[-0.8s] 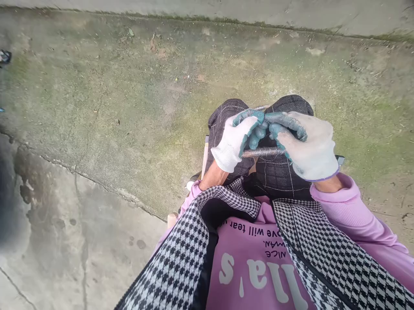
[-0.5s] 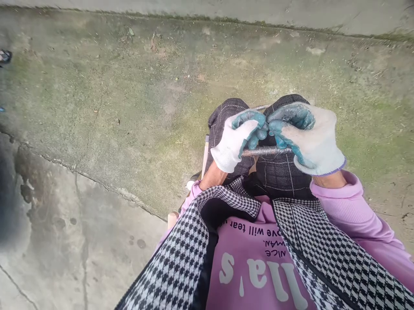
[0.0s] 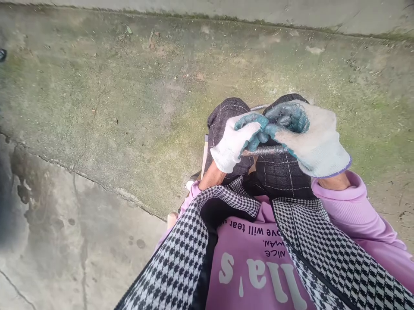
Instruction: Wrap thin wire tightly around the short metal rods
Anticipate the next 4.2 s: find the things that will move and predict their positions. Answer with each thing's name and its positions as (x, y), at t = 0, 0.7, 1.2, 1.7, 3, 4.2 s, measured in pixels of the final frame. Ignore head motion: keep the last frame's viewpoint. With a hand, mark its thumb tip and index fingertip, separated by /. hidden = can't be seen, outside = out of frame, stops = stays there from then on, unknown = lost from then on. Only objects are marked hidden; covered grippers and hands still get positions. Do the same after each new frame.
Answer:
thin silver wire: (267, 126) (281, 133) (273, 137) (275, 134) (279, 128) (276, 127)
left hand: (273, 113)/(262, 124) (278, 123)/(267, 132) (283, 128)/(261, 137) (284, 126)/(265, 136) (275, 134)/(275, 128) (272, 131)/(262, 131)
right hand: (265, 130)/(265, 120) (282, 120)/(275, 112) (277, 134)/(254, 120) (278, 130)/(259, 122) (287, 133)/(279, 135) (289, 130)/(276, 127)

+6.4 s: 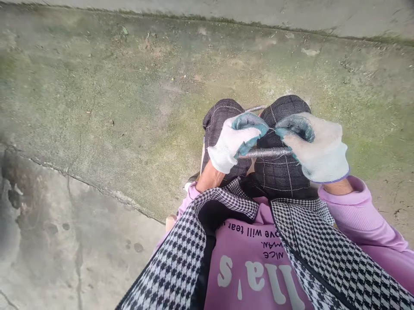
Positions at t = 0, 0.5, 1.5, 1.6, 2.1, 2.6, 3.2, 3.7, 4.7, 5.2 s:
left hand: (270, 124)/(260, 131) (268, 133)/(264, 132) (272, 126)/(259, 130) (270, 129)/(261, 131) (267, 134)/(265, 131) (269, 127)/(260, 130) (268, 136)/(265, 133) (269, 134)/(263, 133) (271, 129)/(259, 131) (270, 138)/(270, 132)
right hand: (278, 133)/(274, 128) (283, 134)/(281, 131) (276, 135)/(269, 134) (276, 134)/(270, 135) (276, 132)/(277, 134) (280, 135)/(271, 127) (271, 141)/(274, 135) (276, 139)/(272, 135) (275, 135)/(267, 129) (273, 137)/(277, 143)

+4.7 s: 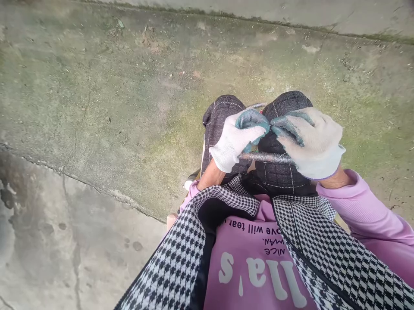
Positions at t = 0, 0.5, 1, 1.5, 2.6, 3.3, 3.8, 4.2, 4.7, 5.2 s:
thin silver wire: (270, 126) (277, 130) (272, 122) (270, 125) (272, 129) (271, 130) (272, 131) (272, 142) (273, 134) (270, 133)
left hand: (273, 126)/(261, 128) (272, 134)/(272, 129) (269, 116)/(265, 124) (270, 116)/(262, 131) (276, 135)/(262, 134) (267, 134)/(263, 132) (267, 137)/(264, 137) (268, 143)/(264, 139) (269, 140)/(266, 137) (266, 127)/(257, 136)
right hand: (277, 132)/(268, 126) (276, 133)/(279, 140) (277, 129)/(274, 124) (277, 128)/(265, 123) (280, 130)/(273, 133) (277, 132)/(276, 133) (277, 136)/(274, 138) (272, 144)/(277, 145) (275, 139)/(277, 137) (278, 137)/(269, 135)

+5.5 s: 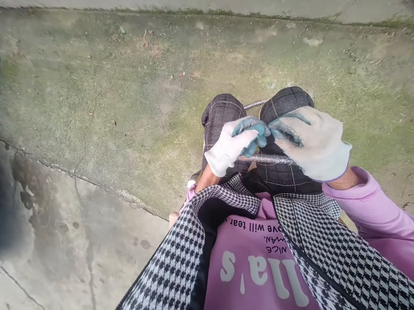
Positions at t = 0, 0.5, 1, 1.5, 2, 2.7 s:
thin silver wire: (269, 129) (271, 130) (267, 133) (263, 133) (266, 136) (270, 138)
left hand: (269, 123)/(260, 134) (261, 135)/(267, 126) (261, 137)/(264, 133) (264, 125)/(257, 138) (270, 133)/(257, 142) (282, 143)/(264, 145)
right hand: (276, 133)/(267, 131) (276, 135)/(278, 138) (275, 136)/(268, 138) (267, 140)/(261, 139) (268, 140)/(264, 142) (271, 143)/(271, 146)

